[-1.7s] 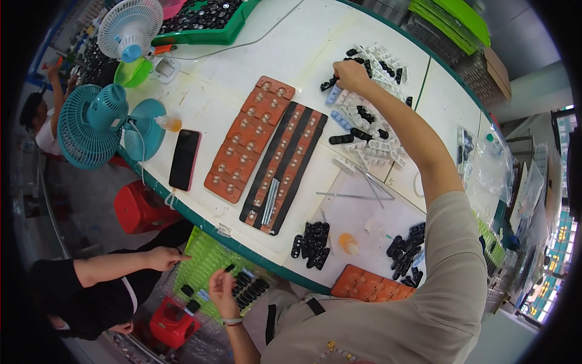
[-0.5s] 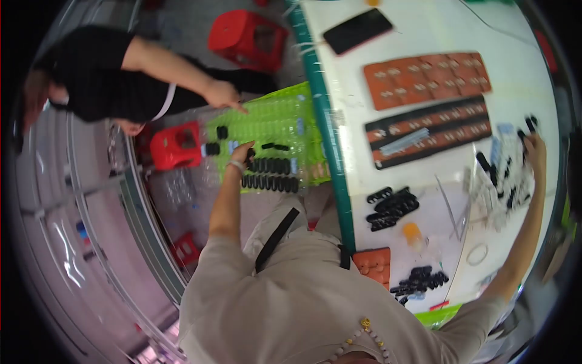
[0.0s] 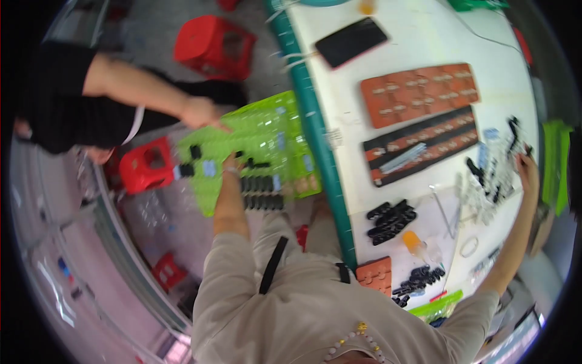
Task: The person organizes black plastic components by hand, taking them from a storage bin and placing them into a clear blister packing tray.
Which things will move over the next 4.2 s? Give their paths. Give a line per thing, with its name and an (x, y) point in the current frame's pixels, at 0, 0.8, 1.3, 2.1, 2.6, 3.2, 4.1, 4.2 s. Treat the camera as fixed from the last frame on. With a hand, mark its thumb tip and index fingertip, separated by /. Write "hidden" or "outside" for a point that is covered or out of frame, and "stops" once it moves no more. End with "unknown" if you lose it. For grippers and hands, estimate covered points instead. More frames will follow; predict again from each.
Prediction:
handful of black plastic parts: (527, 152) (522, 128) (482, 143) (366, 179) (250, 155) (249, 162) stops
handful of black plastic parts: (473, 167) (473, 167) (473, 167) (473, 167) (473, 167) (472, 167) (348, 157) (337, 159)
left hand: (233, 151)/(236, 152) (326, 183)/(322, 149) (344, 135)/(355, 141) (367, 179)/(368, 174) (252, 142)/(252, 146) (471, 170)/(480, 163) (335, 126)/(357, 135) (324, 126)/(351, 137)
right hand: (522, 156)/(524, 144) (522, 123)/(515, 121) (483, 165)/(482, 152) (507, 163)/(504, 161) (498, 195)/(503, 193) (474, 182)/(477, 176) (469, 164)/(470, 162) (471, 164)/(473, 161)

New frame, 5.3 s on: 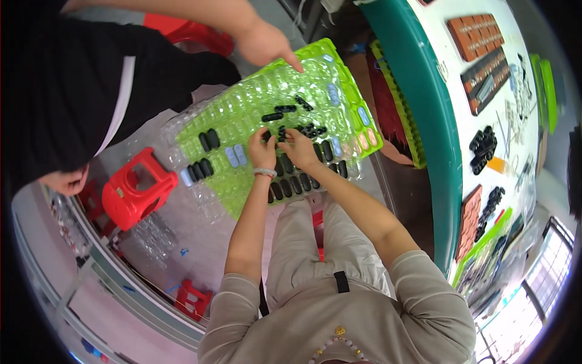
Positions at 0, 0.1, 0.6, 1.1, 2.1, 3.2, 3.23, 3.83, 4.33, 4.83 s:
light blue oval plastic part: (334, 94) (334, 94) (334, 94) (334, 94) (332, 91) (519, 257) (524, 253) (564, 183) (562, 170) (491, 139)
left hand: (273, 138)/(266, 131) (274, 139)/(267, 131) (304, 119)/(304, 109) (316, 171)/(314, 163) (322, 92)/(332, 87) (508, 265)/(529, 243) (513, 263)/(531, 238) (558, 171)/(557, 194) (560, 159)/(551, 170) (514, 91)/(511, 82)
right hand: (284, 143)/(290, 131) (301, 132)/(306, 122) (328, 104)/(335, 96) (328, 99)/(336, 92) (331, 103)/(336, 98) (502, 261)/(522, 240) (508, 261)/(525, 238) (567, 182)/(567, 166) (568, 172)/(566, 159) (491, 148)/(492, 140)

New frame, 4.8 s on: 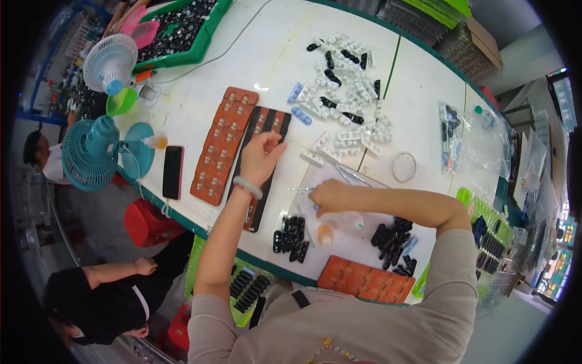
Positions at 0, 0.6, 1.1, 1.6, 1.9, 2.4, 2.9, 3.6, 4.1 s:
clear blister tray with black and blue parts: (229, 278) (229, 278) (229, 278) (229, 278) (229, 278) (224, 280) (226, 278) (231, 275) (241, 281)
light blue oval plastic part: (296, 92) (278, 88) (224, 301) (225, 290) (211, 294) (208, 302) (205, 311) stops
left hand: (284, 147)/(278, 140) (277, 95)/(275, 98) (246, 300)/(243, 290) (259, 340)/(260, 338) (248, 338)/(246, 337) (207, 313)/(209, 317) (202, 308)/(206, 308) (205, 315)/(215, 315) (215, 332)/(222, 330)
right hand: (317, 218)/(321, 203) (350, 173)/(349, 168) (242, 295)/(242, 286) (236, 288)/(238, 282) (220, 288)/(218, 280) (218, 288)/(218, 284) (250, 274)/(246, 269) (249, 246)/(250, 238) (246, 246)/(250, 237)

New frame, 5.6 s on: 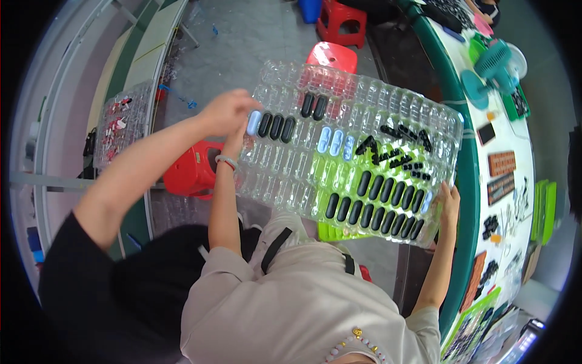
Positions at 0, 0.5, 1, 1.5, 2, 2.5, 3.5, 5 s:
clear blister tray with black and blue parts: (346, 150) (330, 133) (306, 94) (270, 45) (230, 18) (230, 3) outside outside
left hand: (240, 102)/(239, 100) (214, 108)/(218, 112) (195, 80)/(192, 84) (191, 46)/(190, 53) (178, 23)/(178, 29) (190, 8)/(190, 12) outside outside
right hand: (444, 184)/(442, 183) (447, 170)/(449, 165) (433, 94)/(434, 95) (368, 19)/(371, 23) outside outside outside outside

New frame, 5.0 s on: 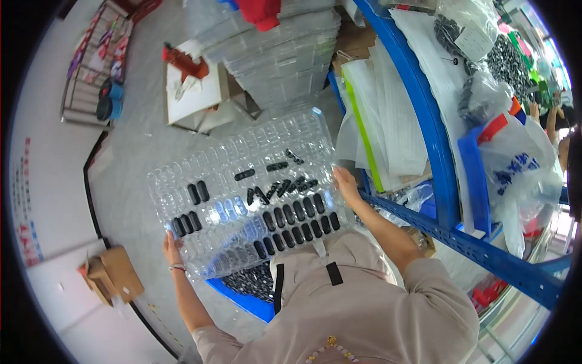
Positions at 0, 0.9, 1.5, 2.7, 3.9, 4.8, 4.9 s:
clear blister tray with black and blue parts: (247, 198) (293, 196) (299, 189) (313, 203) (300, 171) stops
empty clear blister tray: hidden (302, 129) (302, 129) (302, 129) (273, 130) (183, 113) (166, 105)
small cream paper label: hidden (322, 139) (322, 139) (320, 139) hidden (225, 140) (225, 136)
left hand: (168, 233)/(175, 235) (254, 140)/(255, 138) (278, 146)/(272, 146) (316, 139)/(315, 137) (237, 132)/(235, 122) (166, 162)/(159, 156) (160, 164)/(154, 159)
right hand: (334, 171)/(332, 171) (341, 265)/(339, 262) (330, 237)/(326, 239) (331, 231)/(336, 233) (308, 140)/(309, 137) (242, 146)/(235, 147) (243, 143)/(236, 144)

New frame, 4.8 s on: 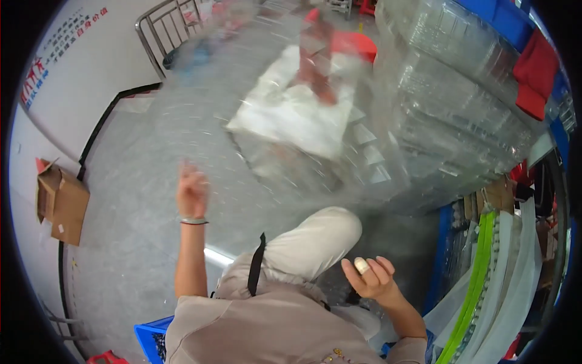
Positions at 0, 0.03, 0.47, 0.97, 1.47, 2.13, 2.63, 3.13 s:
empty clear blister tray: (268, 123) (252, 91) (193, 4) outside outside (506, 47) (498, 66) (468, 40)
small cream paper label: (362, 266) (367, 258) (420, 139) hidden hidden hidden hidden hidden
left hand: (193, 180)/(189, 160) (182, 176)/(178, 158) (158, 51)/(163, 46) outside outside (497, 22)/(494, 26) (490, 51)/(488, 50) (488, 19)/(484, 20)
right hand: (352, 266)/(343, 263) (357, 262)/(348, 259) (403, 203)/(396, 186) unknown

